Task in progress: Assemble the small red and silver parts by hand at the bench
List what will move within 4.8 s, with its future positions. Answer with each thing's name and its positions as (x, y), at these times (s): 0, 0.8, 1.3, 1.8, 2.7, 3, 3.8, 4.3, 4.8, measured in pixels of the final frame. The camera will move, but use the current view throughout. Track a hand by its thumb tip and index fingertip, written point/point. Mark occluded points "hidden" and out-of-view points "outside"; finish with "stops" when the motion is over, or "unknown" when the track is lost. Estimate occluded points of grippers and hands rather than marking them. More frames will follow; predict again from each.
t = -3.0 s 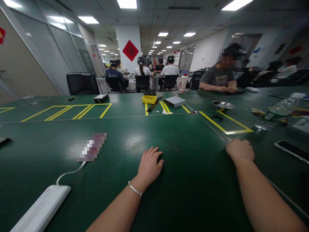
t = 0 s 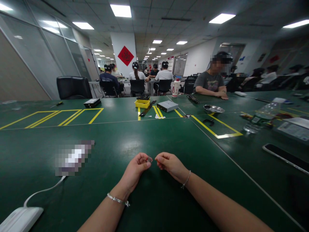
left hand: (151, 164)/(148, 159) (148, 157)/(153, 158) (154, 167)/(152, 163) (155, 168)/(151, 165) (151, 159)/(154, 161) (155, 166)/(153, 164) (155, 163)/(154, 163) (151, 158)/(154, 167) (152, 159)/(153, 166)
right hand: (158, 158)/(156, 160) (158, 163)/(157, 162) (158, 159)/(158, 161) (159, 162)/(156, 159) (160, 171)/(159, 166) (161, 160)/(159, 164) (160, 167)/(159, 162) (160, 162)/(157, 161) (161, 161)/(159, 159)

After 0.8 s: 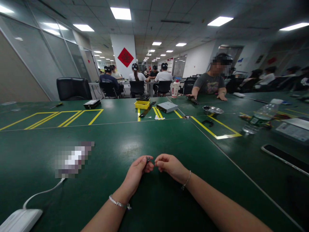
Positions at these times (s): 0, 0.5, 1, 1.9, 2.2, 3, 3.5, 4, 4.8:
small silver metal part: (148, 159) (152, 164) (152, 164) (151, 159) (154, 164) (153, 162) (153, 162) (153, 161) (154, 165)
left hand: (147, 158)/(152, 159) (153, 168)/(152, 164) (155, 169)/(151, 166) (150, 160)/(154, 162) (154, 167)/(153, 165) (154, 164)/(154, 164) (150, 159)/(153, 168) (152, 160)/(153, 167) (153, 169)/(151, 166)
right hand: (157, 164)/(156, 163) (158, 160)/(157, 162) (158, 163)/(156, 159) (160, 172)/(158, 167) (160, 161)/(158, 165) (160, 168)/(159, 163) (160, 163)/(157, 162) (160, 161)/(158, 160) (160, 164)/(160, 160)

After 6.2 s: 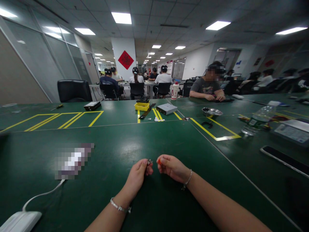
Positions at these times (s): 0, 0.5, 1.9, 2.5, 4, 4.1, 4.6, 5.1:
left hand: (148, 159)/(152, 166) (150, 161)/(154, 169) (150, 162)/(151, 166) (151, 164)/(149, 162) (151, 165)/(150, 162) (151, 165)/(149, 162) stops
right hand: (161, 161)/(159, 163) (160, 167)/(161, 162) (160, 164)/(158, 163) (161, 171)/(160, 167) (160, 162)/(158, 162) (161, 162)/(158, 162) (161, 171)/(161, 165) (160, 163)/(157, 163)

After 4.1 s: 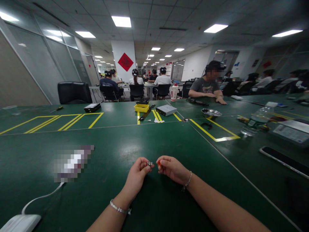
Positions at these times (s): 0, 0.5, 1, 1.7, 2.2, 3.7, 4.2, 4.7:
small red part: (159, 163) (159, 167) (158, 164) (158, 164) (157, 166) (156, 161) (153, 163) (151, 162)
right hand: (160, 163)/(158, 163) (160, 173)/(161, 166) (160, 165)/(157, 164) (161, 162)/(158, 165) (160, 167)/(158, 164) (158, 160)/(157, 159) (158, 158)/(152, 163) (155, 164)/(151, 166)

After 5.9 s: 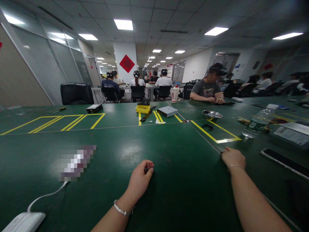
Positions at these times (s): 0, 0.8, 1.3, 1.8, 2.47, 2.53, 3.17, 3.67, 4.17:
small red part: hidden (223, 152) (223, 152) (223, 152) (223, 152) (223, 152) hidden hidden (157, 167)
small silver metal part: hidden (227, 155) hidden hidden hidden hidden (152, 164) stops
left hand: (152, 169)/(154, 165) (157, 173)/(157, 163) (155, 175)/(159, 167) (155, 175)/(159, 168) (156, 175)/(156, 170) (155, 174)/(156, 170) (151, 167)/(152, 162) (152, 167)/(154, 161) (151, 165)/(154, 168)
right hand: (225, 151)/(223, 148) (168, 162)/(163, 155) (218, 150)/(221, 150) (223, 152)/(221, 153) (155, 173)/(152, 167) (155, 173)/(153, 167) (218, 153)/(215, 153) (181, 153)/(180, 152) (159, 168)/(156, 165)

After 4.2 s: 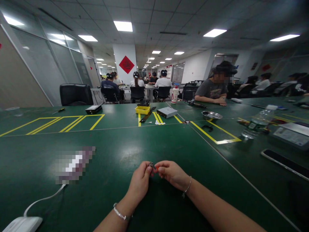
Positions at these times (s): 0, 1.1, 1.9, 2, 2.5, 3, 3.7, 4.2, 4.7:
left hand: (151, 167)/(154, 170) (154, 173)/(155, 171) (154, 170)/(154, 174) (154, 171)/(154, 172) (153, 173)/(154, 171) (152, 168)/(153, 164) (151, 167)/(152, 177) (153, 173)/(154, 170) (151, 172)/(155, 165)
right hand: (158, 170)/(156, 167) (161, 166)/(160, 164) (160, 165)/(159, 165) (161, 164)/(160, 165) (161, 164)/(158, 164) (160, 167)/(159, 166) stops

